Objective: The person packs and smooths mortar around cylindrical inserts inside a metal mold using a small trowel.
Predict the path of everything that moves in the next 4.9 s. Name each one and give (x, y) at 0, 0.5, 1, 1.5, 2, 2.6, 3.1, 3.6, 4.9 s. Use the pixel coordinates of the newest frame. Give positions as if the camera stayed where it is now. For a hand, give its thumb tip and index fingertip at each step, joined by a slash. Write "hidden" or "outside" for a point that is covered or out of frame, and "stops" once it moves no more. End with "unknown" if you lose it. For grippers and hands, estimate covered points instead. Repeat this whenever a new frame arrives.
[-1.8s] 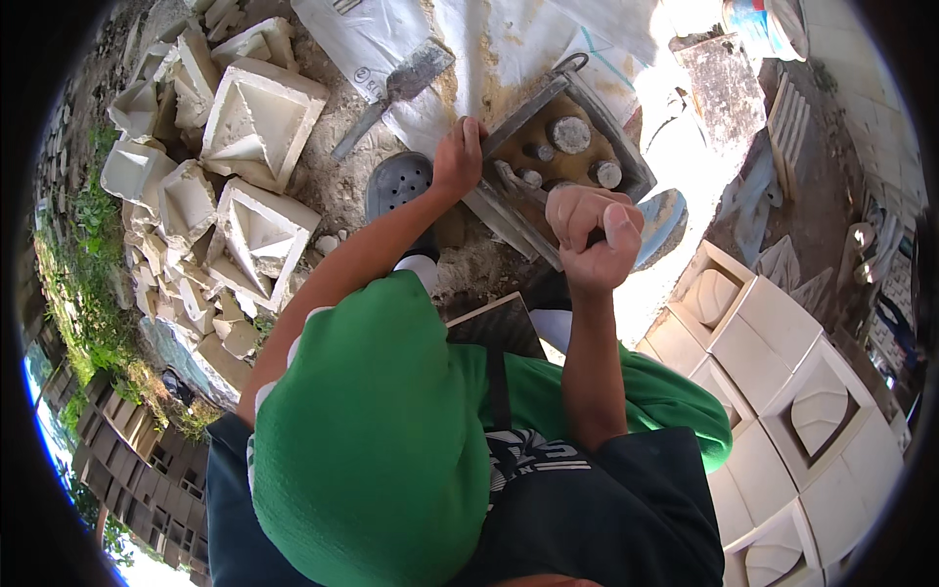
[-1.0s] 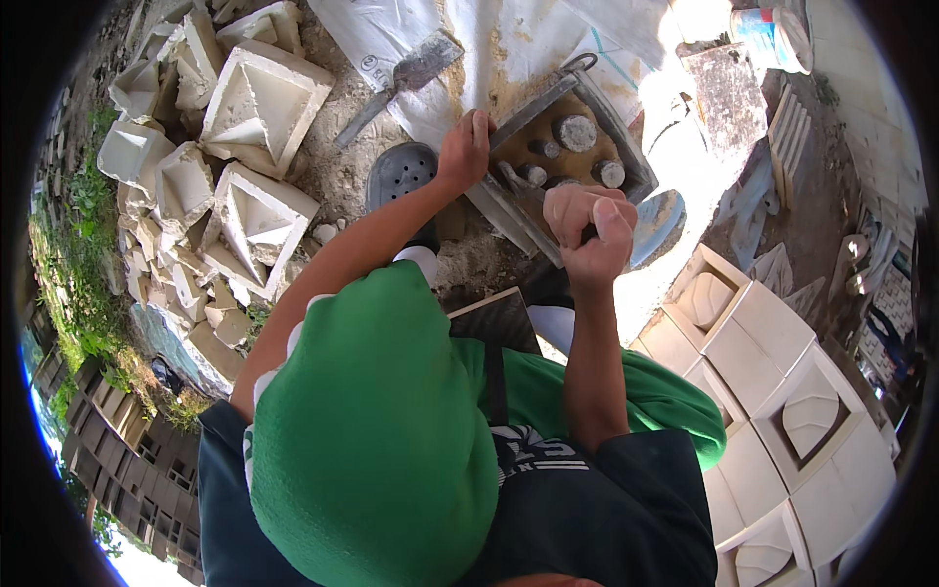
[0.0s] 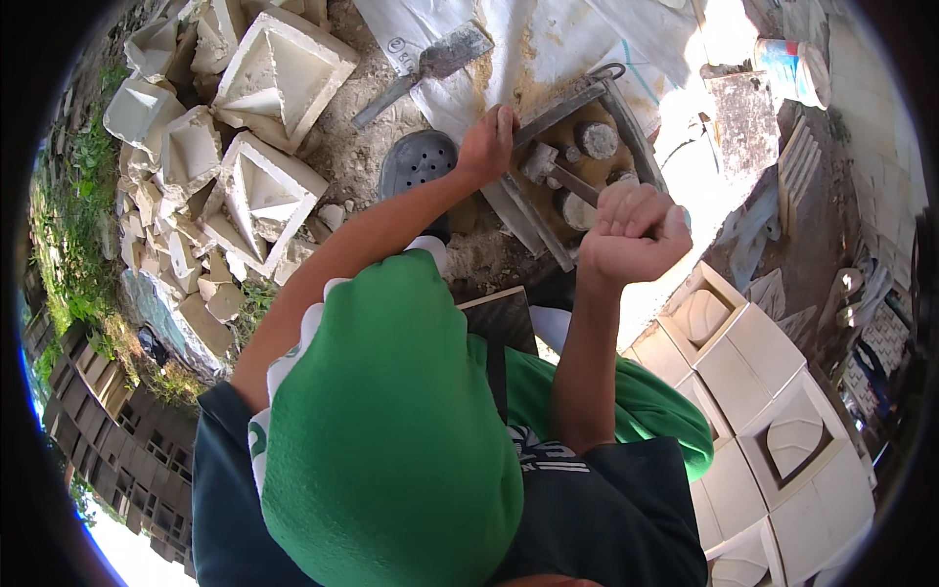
metal tamping tool with block head and long handle: (575, 185) (580, 182) (661, 225) (785, 365) (772, 366) (751, 314) (739, 309) (731, 305) (720, 358)
left hand: (504, 110)/(509, 127) (510, 106)/(505, 117) outside (558, 99)/(517, 90) (569, 54)/(557, 65) (609, 89)/(594, 48) (597, 89)/(581, 78) (615, 91)/(586, 83) (611, 118)/(586, 102)
right hand: (675, 198)/(636, 231) (634, 161)/(600, 192) (767, 145)/(722, 181) (875, 410)/(837, 431) (843, 428)/(810, 441) (848, 390)/(811, 407) (839, 360)/(802, 385) (842, 355)/(807, 381) (831, 422)/(792, 435)

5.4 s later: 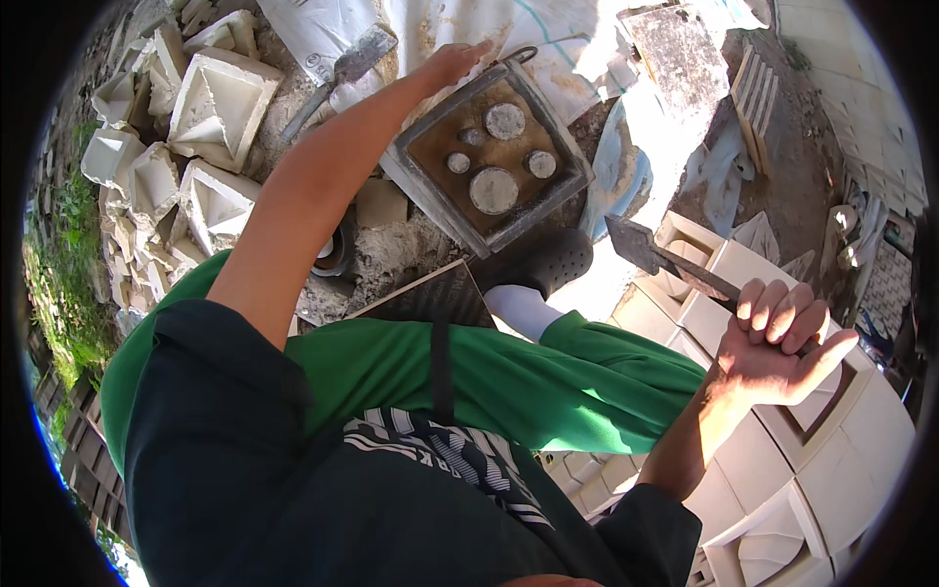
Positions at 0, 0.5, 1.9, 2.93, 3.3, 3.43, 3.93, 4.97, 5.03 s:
metal tamping tool with block head and long handle: (690, 273) (570, 102) (525, 66) (553, 109) (583, 127) (566, 130) (581, 148) (585, 153) (591, 158)
left hand: (494, 46)/(486, 68) (480, 133)/(455, 90) (452, 107)/(444, 114) (453, 106)/(445, 110) stops
right hand: (854, 335)/(794, 351) (683, 63)/(655, 125) (573, 25)/(574, 73) (571, 84)/(575, 121) (611, 97)/(609, 136) (599, 100)/(599, 136) (607, 132)/(612, 167) (616, 132)/(616, 168) (629, 135)/(625, 170)

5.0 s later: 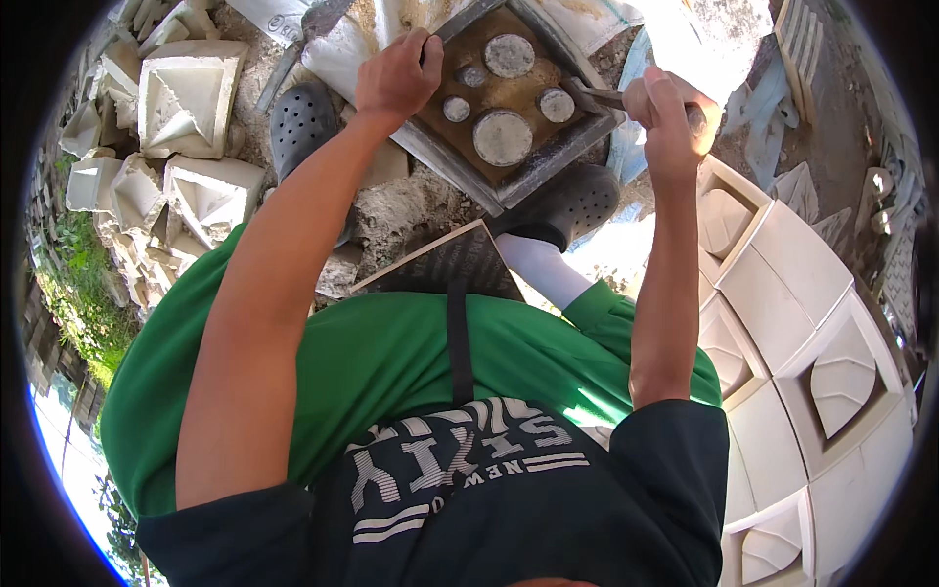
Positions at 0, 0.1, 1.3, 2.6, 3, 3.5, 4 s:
metal tamping tool with block head and long handle: (610, 98) (619, 106) (611, 118) (628, 118) (604, 82) (596, 73) (579, 59)
right hand: (651, 73)/(651, 118) (668, 78)/(663, 123) (659, 104)/(656, 153) (659, 98)/(662, 145) (654, 72)/(664, 125) (653, 61)/(655, 114) (609, 41)/(616, 88)

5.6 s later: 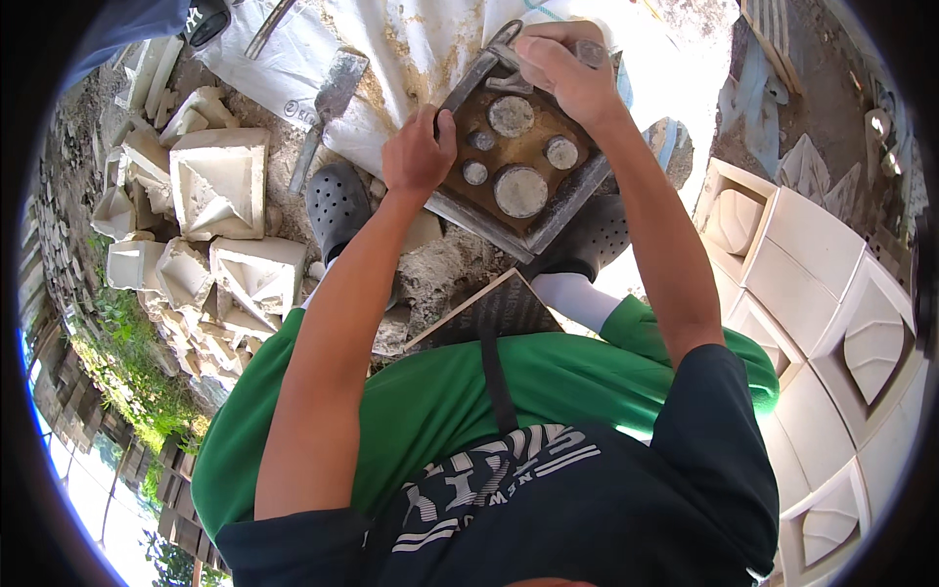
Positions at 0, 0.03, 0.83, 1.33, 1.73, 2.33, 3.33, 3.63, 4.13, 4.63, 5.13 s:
metal tamping tool with block head and long handle: (521, 73) (519, 76) (518, 88) (526, 90) (513, 85) (543, 97) (517, 71) (517, 85) (522, 74) (520, 102) (496, 114)
left hand: (446, 113)/(434, 121) (445, 114)/(434, 123) (451, 115)/(439, 121) (453, 114)/(442, 122) (453, 115)/(442, 121) (420, 103)/(423, 117) (432, 110)/(428, 124) (431, 109)/(423, 115) (345, 9)/outside (162, 273)/(152, 254) (264, 161)/(248, 137)
right hand: (533, 40)/(530, 63) (529, 36)/(535, 63) (561, 46)/(587, 95) (552, 52)/(583, 98) (543, 45)/(573, 85) (594, 62)/(617, 106) (521, 39)/(544, 71) (531, 52)/(539, 87) outside/(557, 42) (516, 24)/(528, 71) (531, 27)/(552, 85)

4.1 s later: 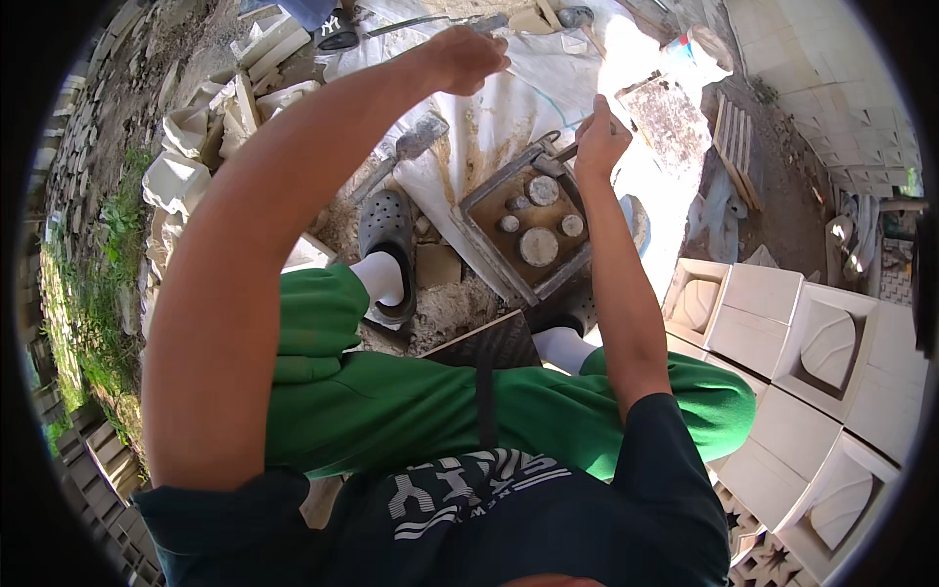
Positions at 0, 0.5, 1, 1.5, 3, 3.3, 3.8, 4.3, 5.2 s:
metal tamping tool with block head and long handle: (566, 153) (562, 169) (549, 169) (551, 157) stops
left hand: (478, 77)/(490, 69) (264, 164)/(258, 149) (396, 138)/(387, 119) (497, 198)/(485, 177) (488, 192)/(484, 202) (488, 188)/(481, 207) stops
right hand: (600, 103)/(591, 136) (571, 120)/(572, 150) (582, 120)/(586, 156) (599, 131)/(589, 163) (580, 138)/(568, 161) (583, 128)/(570, 150) (589, 144)/(580, 167) (594, 147)/(583, 171) (579, 147)/(573, 172)

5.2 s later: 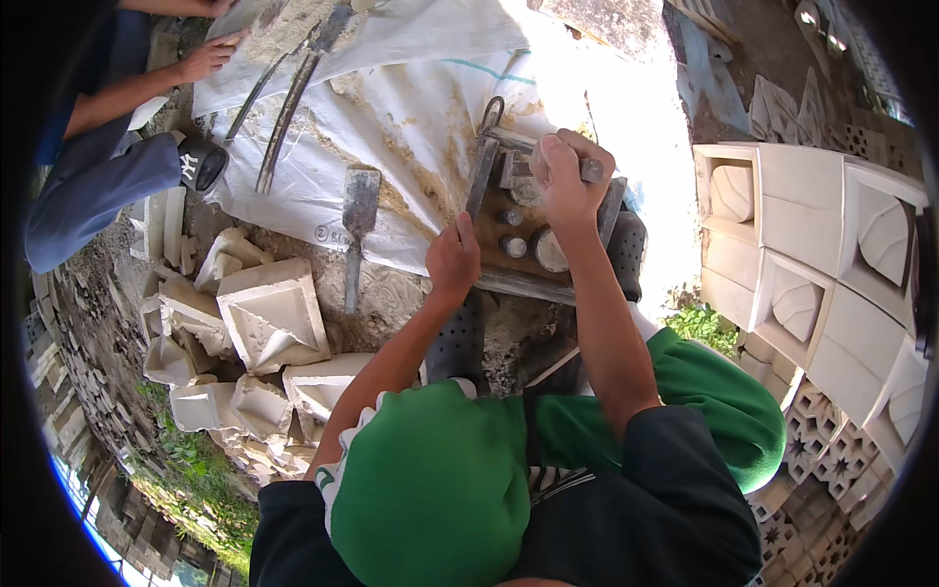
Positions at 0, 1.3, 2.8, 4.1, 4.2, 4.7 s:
metal tamping tool with block head and long handle: (525, 167) (526, 157) (567, 161) (528, 165) (524, 165) (516, 159)
right hand: (549, 143)/(560, 182) (553, 135)/(568, 171) (619, 114)/(616, 151) (566, 148)/(579, 182) (567, 152)/(579, 185) (552, 141)/(562, 176)

